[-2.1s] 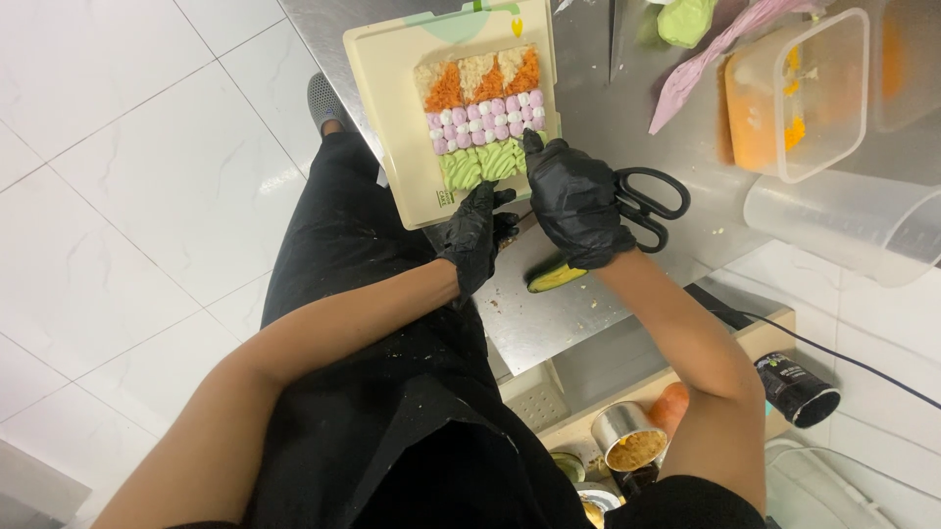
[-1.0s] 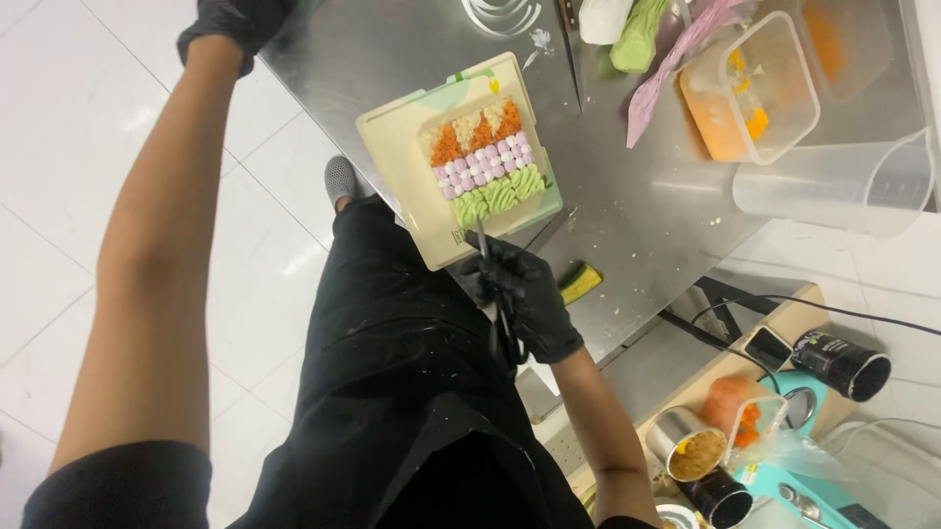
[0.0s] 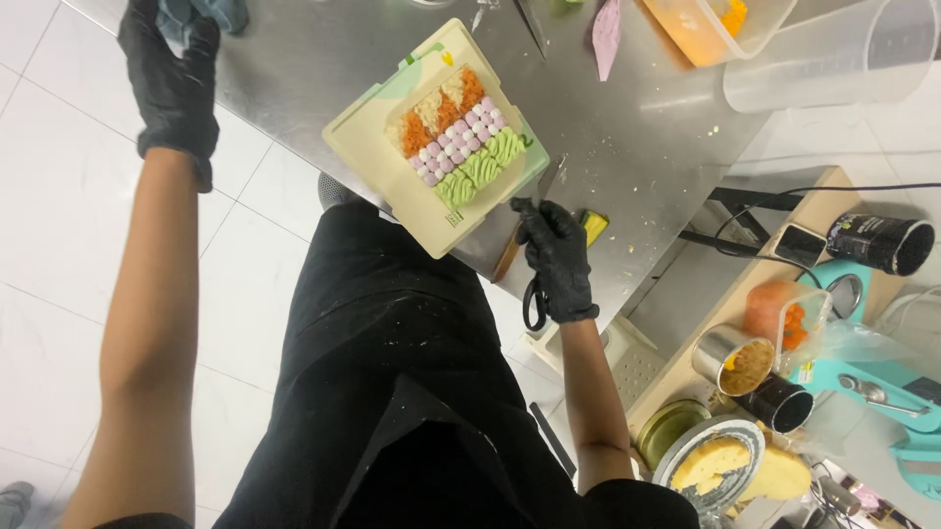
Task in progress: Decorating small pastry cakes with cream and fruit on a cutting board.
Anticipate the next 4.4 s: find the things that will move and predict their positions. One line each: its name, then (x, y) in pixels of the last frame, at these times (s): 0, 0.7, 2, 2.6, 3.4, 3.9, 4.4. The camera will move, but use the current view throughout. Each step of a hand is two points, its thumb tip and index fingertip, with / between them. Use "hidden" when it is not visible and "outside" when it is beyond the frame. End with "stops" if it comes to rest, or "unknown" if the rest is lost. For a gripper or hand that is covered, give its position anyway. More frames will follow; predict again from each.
cream and green cutting board: (435, 138) (435, 138) (401, 126) (404, 139) (430, 138) (428, 136) (422, 137)
black-handled scissors: (535, 279) (496, 213) (555, 200) (608, 187) stops
small cake with green cream: (506, 145) (506, 145) (506, 145) (506, 145) (517, 204) (520, 220) (512, 228)
left hand: (213, 38)/outside (272, 108)/(272, 83) (291, 149)/(279, 124) (360, 223)/(341, 204) (462, 229)/(454, 185) (469, 226)/(459, 182) (468, 225)/(460, 183)
right hand: (516, 214)/(509, 207) (480, 163)/(476, 160) (545, 150)/(546, 143) (502, 178)/(491, 127) (483, 178)/(491, 133) (489, 181)/(492, 136) (493, 180)/(494, 138)

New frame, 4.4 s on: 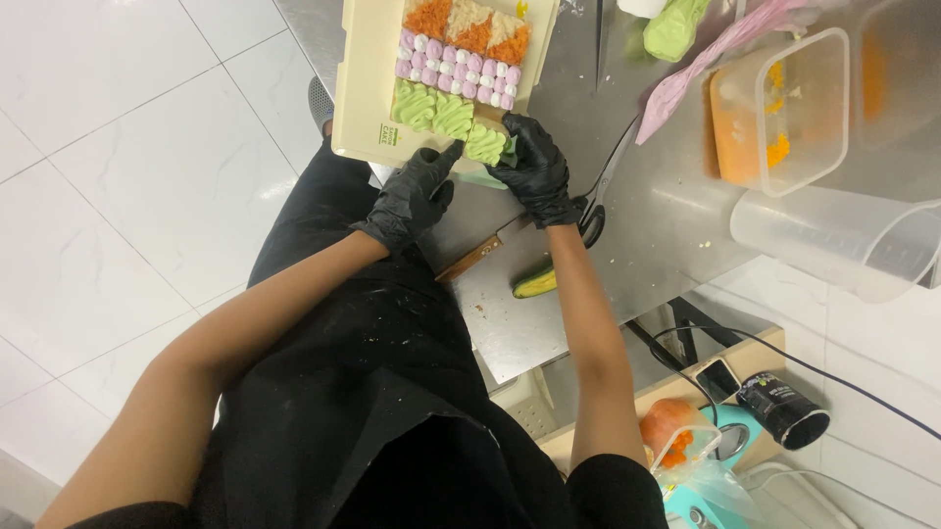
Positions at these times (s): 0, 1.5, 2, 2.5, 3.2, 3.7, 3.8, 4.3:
left hand: (446, 189)/(457, 143) (468, 159)/(474, 155) (466, 150)/(475, 151) (465, 151)/(481, 156) stops
right hand: (490, 161)/(508, 119) (517, 125)/(506, 128) (511, 121)/(501, 127) (503, 123)/(497, 136) (505, 123)/(502, 148) stops

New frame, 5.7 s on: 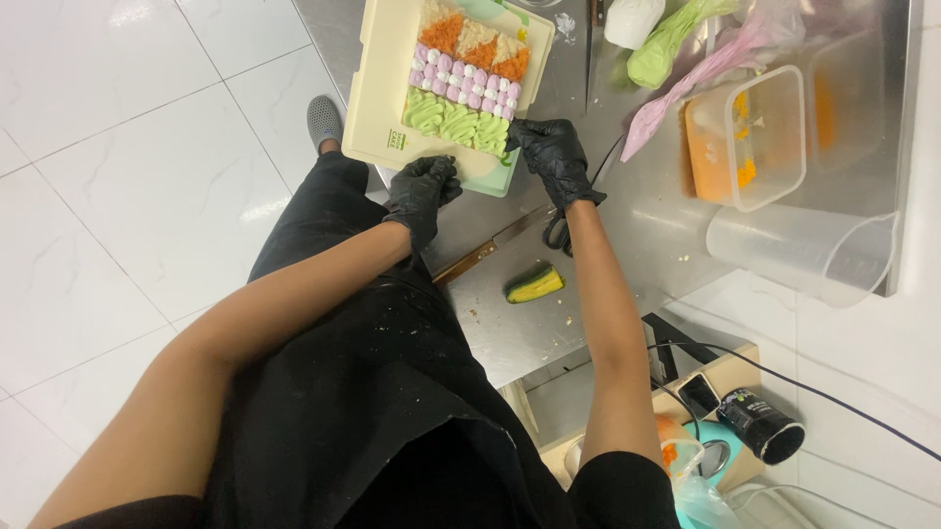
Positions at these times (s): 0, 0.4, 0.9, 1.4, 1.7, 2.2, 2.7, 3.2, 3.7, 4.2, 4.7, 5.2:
left hand: (446, 160)/(450, 162) (443, 139)/(448, 148) (443, 135)/(449, 145) (442, 135)/(449, 144) (441, 136)/(449, 146) (436, 146)/(444, 151) (396, 111)/(403, 117) (397, 108)/(403, 113) (391, 106)/(394, 104) (386, 61)/(391, 57) (383, 69)/(385, 61) (380, 67)/(382, 61)
right hand: (513, 126)/(506, 128) (519, 145)/(508, 140) (494, 157)/(485, 161) (495, 154)/(480, 158) (491, 156)/(479, 160) (481, 159)/(473, 162) (485, 158)/(477, 159) (485, 154)/(475, 158) (439, 154)/(435, 132) (413, 129)/(415, 111) (421, 114)/(408, 111) (416, 105)/(402, 107)

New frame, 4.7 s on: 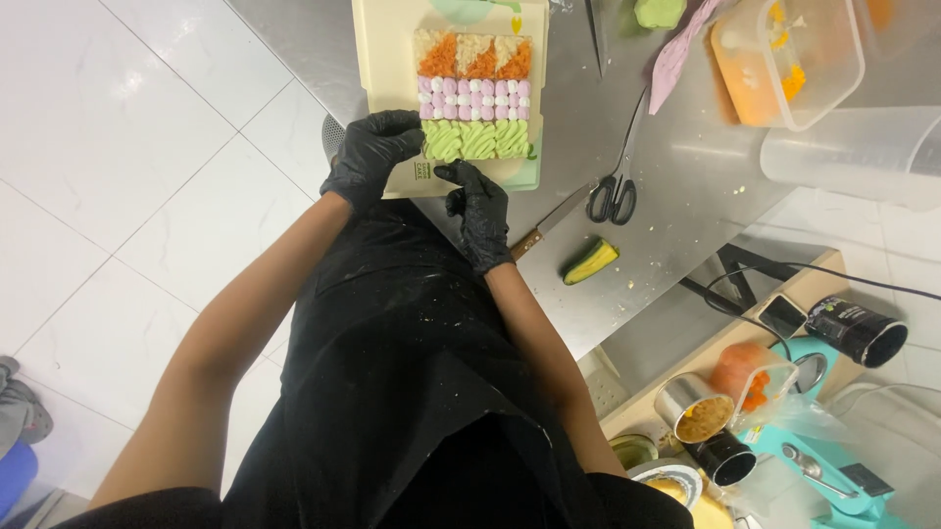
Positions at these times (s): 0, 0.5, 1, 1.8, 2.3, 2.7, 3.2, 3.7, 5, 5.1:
blue-grey cloth: hidden hidden hidden outside outside outside (288, 28) (303, 40) outside outside
wooden-handled knife: (540, 231) (540, 231) (540, 231) (540, 231) (540, 231) (540, 231) (540, 231) (540, 231) (516, 192) (515, 188)
left hand: (420, 136)/(418, 124) (415, 134)/(414, 124) (415, 137)/(411, 127) (411, 136)/(408, 126) (373, 107)/(377, 94) outside (278, 12)/(289, 6) (278, 38)/(296, 32) outside (409, 25)/outside
right hand: (463, 166)/(448, 163) (456, 159)/(442, 161) (453, 161)/(441, 161) (448, 159)/(435, 160) (449, 179)/(437, 179) (380, 162)/(374, 143) (298, 51)/(312, 33) (284, 54)/(311, 44) (522, 231)/(556, 239) (525, 231)/(560, 229)

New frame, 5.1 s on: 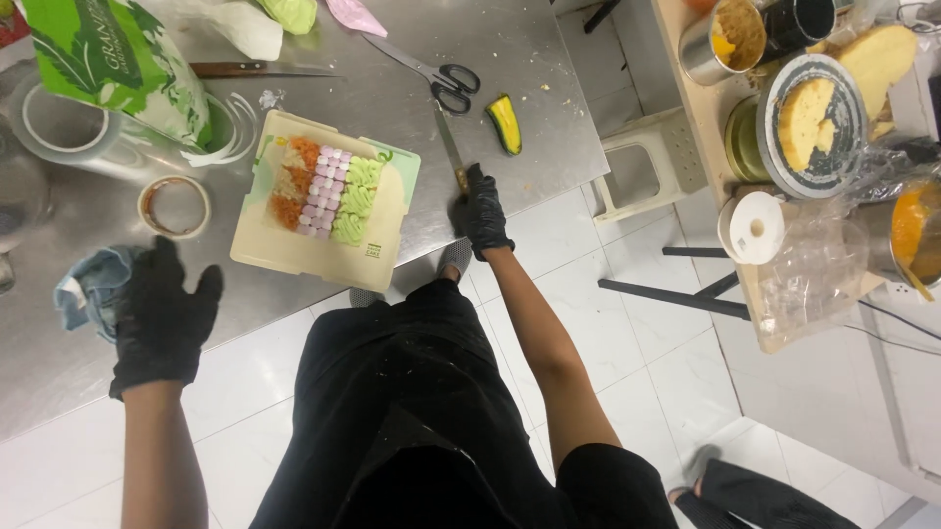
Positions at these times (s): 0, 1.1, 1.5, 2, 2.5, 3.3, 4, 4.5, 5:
blue-grey cloth: (94, 288) (134, 243) (132, 309) (37, 287) (24, 290) stops
wooden-handled knife: (457, 165) (122, 241) outside (64, 253) (392, 246) (338, 236) (317, 35) (418, 110) (455, 117)
clear plastic blueberry box: hidden hidden hidden hidden hidden outside (413, 124) (437, 184) (441, 194)
left hand: (215, 273)/(152, 237) (88, 252)/(87, 242) (93, 301)/(76, 291) outside outside outside (430, 186)/(395, 153) (423, 184)/(430, 189) (432, 201)/(436, 214)
right hand: (469, 195)/(480, 160) (278, 275)/(255, 253) (215, 326)/(158, 297) (384, 260)/(370, 224) (482, 278)/(480, 250) (440, 276)/(443, 258) (392, 158)/(437, 71) (429, 186)/(436, 151) (455, 200)/(459, 159)

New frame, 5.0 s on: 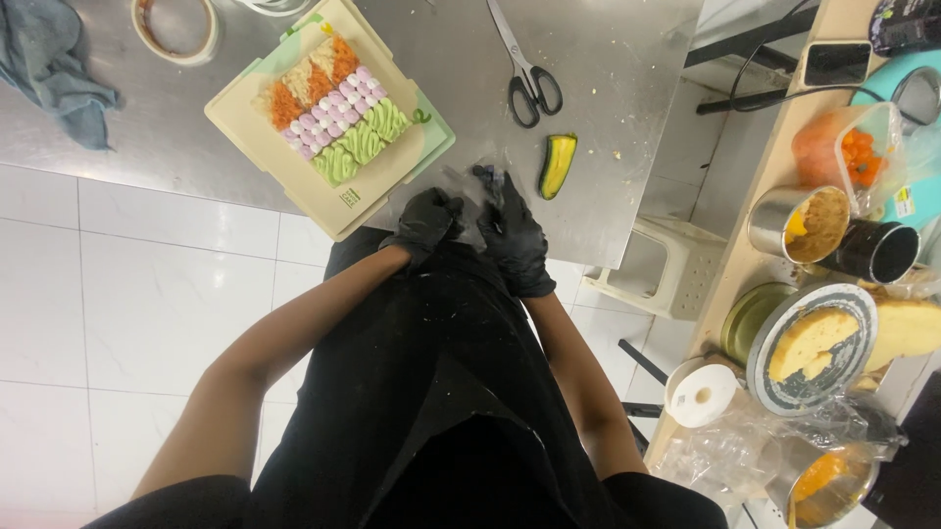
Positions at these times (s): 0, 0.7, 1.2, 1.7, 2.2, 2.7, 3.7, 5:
wooden-handled knife: (507, 179) (542, 142) (547, 135) (538, 136) (536, 137) (533, 135) (525, 138) (527, 187)
clear plastic blueberry box: (470, 198) (507, 181) (498, 179) (483, 182) stops
blueberry: hidden hidden hidden hidden hidden hidden (486, 175) (489, 222)
left hand: (460, 200)/(457, 213) (483, 196)/(495, 182) (471, 187)/(480, 175) (476, 198)/(486, 187) (488, 198)/(484, 192) (499, 208)/(504, 189) (471, 167)/(485, 167) (478, 223)/(490, 226)
right hand: (481, 212)/(503, 176) (545, 173)/(554, 160) (551, 163)/(555, 156) (544, 165)/(550, 155) (542, 166)/(549, 161) (540, 166)/(549, 152) (534, 168)/(546, 149) (502, 229)/(510, 182)

